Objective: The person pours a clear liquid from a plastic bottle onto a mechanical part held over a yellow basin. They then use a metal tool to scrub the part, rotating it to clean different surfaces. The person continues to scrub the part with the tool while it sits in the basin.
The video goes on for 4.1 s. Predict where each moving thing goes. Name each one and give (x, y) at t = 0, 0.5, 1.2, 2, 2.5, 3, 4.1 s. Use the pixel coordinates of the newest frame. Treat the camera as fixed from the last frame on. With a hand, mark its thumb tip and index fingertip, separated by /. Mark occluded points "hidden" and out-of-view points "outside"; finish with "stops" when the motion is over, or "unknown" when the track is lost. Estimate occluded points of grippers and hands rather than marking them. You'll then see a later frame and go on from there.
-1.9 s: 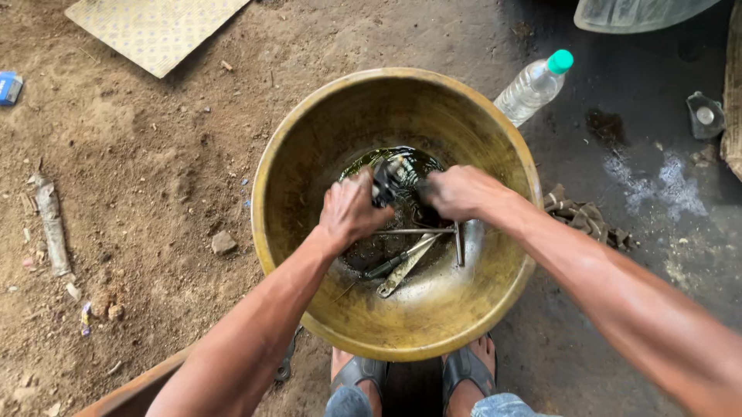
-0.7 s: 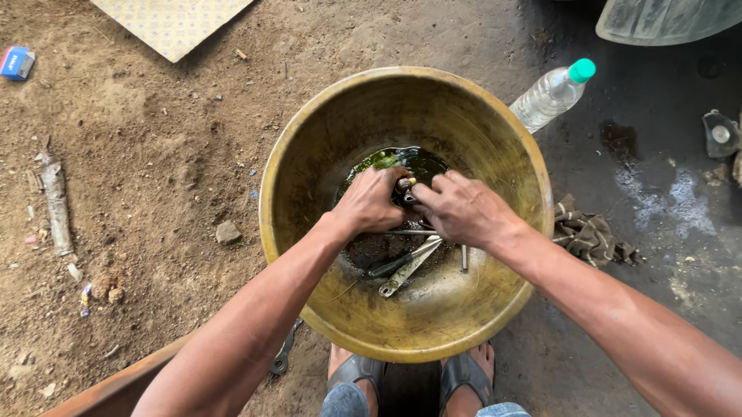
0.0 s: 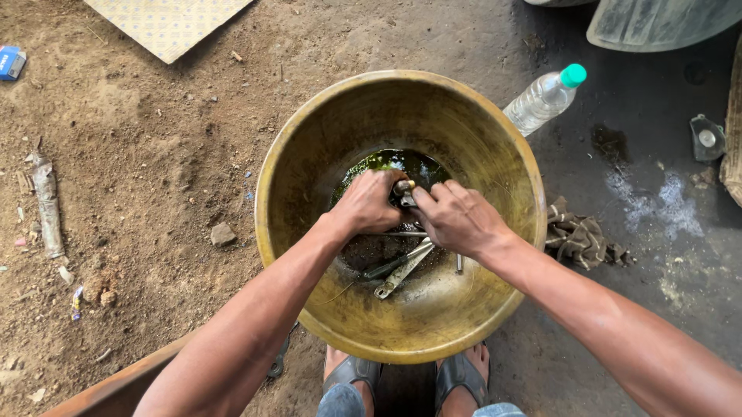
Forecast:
small metal scrubbing brush: (410, 200) (435, 177) (424, 176) (436, 178) (427, 176) (425, 168) hidden
left hand: (402, 208)/(405, 183) (412, 218)/(404, 174) (419, 205)/(409, 183) (426, 205)/(421, 182) (421, 210)/(416, 184) (419, 204)/(409, 175) (425, 193)/(400, 161)
right hand: (419, 211)/(425, 196) (447, 181)/(448, 171) (425, 182)/(421, 171) (437, 181)/(434, 175) (429, 178)/(428, 177) (444, 168)/(429, 167) (418, 164)/(414, 164)

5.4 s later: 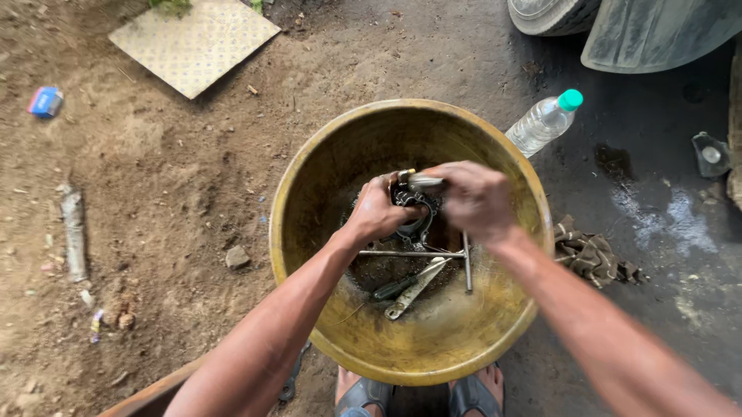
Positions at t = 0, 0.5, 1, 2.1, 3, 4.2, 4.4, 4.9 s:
small metal scrubbing brush: (427, 182) (417, 192) (419, 197) (424, 192) (420, 194) (446, 193) (413, 196) (422, 195)
left hand: (423, 211)/(406, 176) (424, 214)/(414, 190) (424, 204)/(423, 183) (431, 203)/(420, 187) (433, 206)/(421, 187) (426, 218)/(403, 178) stops
right hand: (457, 174)/(431, 176) (448, 184)/(424, 180) (451, 191)/(423, 190) (447, 179)/(434, 177) (449, 184)/(424, 185) (451, 203)/(443, 191) (421, 194)/(411, 186) (432, 196)/(421, 191)

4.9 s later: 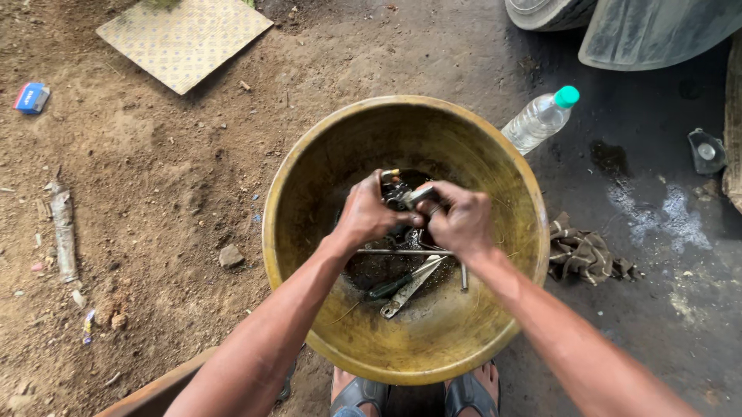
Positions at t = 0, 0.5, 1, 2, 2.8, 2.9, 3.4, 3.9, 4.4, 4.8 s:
dark metal engine part with brass fitting: (395, 200) (394, 198) (392, 196) (388, 204) (388, 201) (391, 201) (396, 210) (404, 214) (408, 211) (410, 208)
small metal scrubbing brush: (420, 196) (416, 190) (411, 187) (444, 209) (415, 182) (415, 184) (409, 181) (415, 178) (432, 193) (429, 183)
left hand: (421, 222)/(397, 183) (421, 225)/(397, 184) (411, 214)/(393, 183) (411, 228)/(391, 194) (410, 226)/(398, 194) (411, 221)/(395, 188) (415, 236)/(399, 206) (413, 247)/(403, 215) (419, 240)/(397, 184) (421, 237)/(401, 197)
right hand: (429, 197)/(419, 192) (436, 196)/(428, 171) (433, 191)/(428, 193) (454, 217)/(447, 204) (415, 191)/(424, 188) (411, 191)/(419, 186) (410, 184)/(414, 186) (414, 182)/(420, 190) (428, 196)/(427, 203) (425, 185)/(431, 195)

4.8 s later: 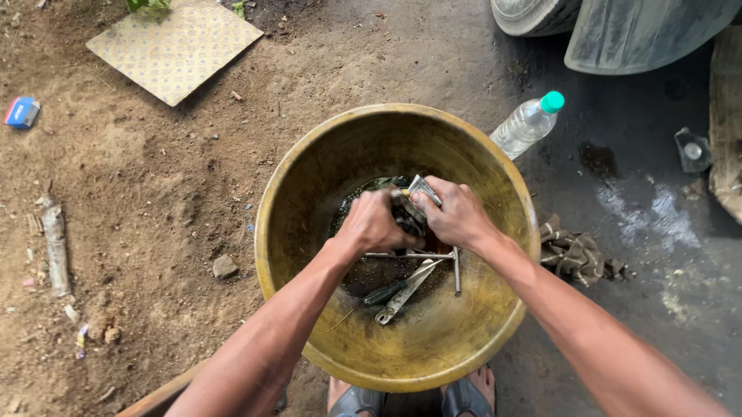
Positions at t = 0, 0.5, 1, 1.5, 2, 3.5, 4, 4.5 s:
dark metal engine part with brass fitting: (405, 215) (392, 212) (372, 222) (381, 225) (379, 222) (379, 217) (383, 215) (385, 214)
small metal scrubbing brush: (423, 191) (419, 187) (441, 218) (404, 200) (406, 207) (390, 231) (388, 233) (427, 214)
left hand: (417, 245)/(396, 205) (406, 239)/(394, 202) (358, 183)/(369, 194) (371, 185)/(380, 203) (360, 184)/(377, 198) (353, 176)/(375, 193) (358, 177)/(362, 205) (357, 177)/(367, 196)
right hand: (419, 193)/(425, 203) (420, 187)/(420, 191) (438, 230)/(449, 210) (416, 203)/(407, 205) (422, 208)/(408, 204) (403, 230)/(384, 227) (410, 228)/(385, 227) (442, 203)/(425, 204)

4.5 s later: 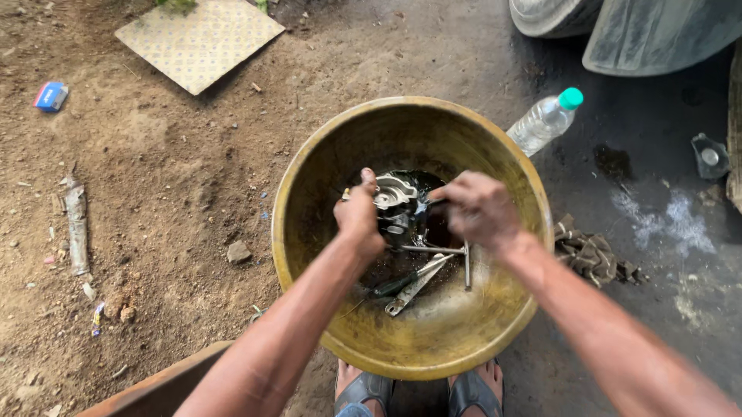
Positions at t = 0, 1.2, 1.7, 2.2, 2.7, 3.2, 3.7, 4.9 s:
dark metal engine part with brass fitting: (394, 205) (393, 192) (394, 194) (383, 197) (379, 203) (381, 209) (387, 218) (387, 219)
small metal scrubbing brush: (435, 206) (439, 195) (437, 183) (447, 170) (452, 184) (411, 189) (400, 196) (406, 214)
left hand: (368, 168)/(376, 188) (396, 197)/(369, 162) (396, 201)/(370, 167) (381, 192)/(383, 186) (360, 179)/(368, 186) (373, 178)/(390, 203) (396, 185)/(405, 208) (394, 181)/(400, 207)
right hand: (450, 195)/(434, 197) (433, 198)/(436, 204) (430, 183)/(442, 187) (446, 169)/(459, 172) (448, 187)/(442, 188) (406, 194)/(412, 198) (401, 207)/(409, 192) (406, 223)/(417, 216)

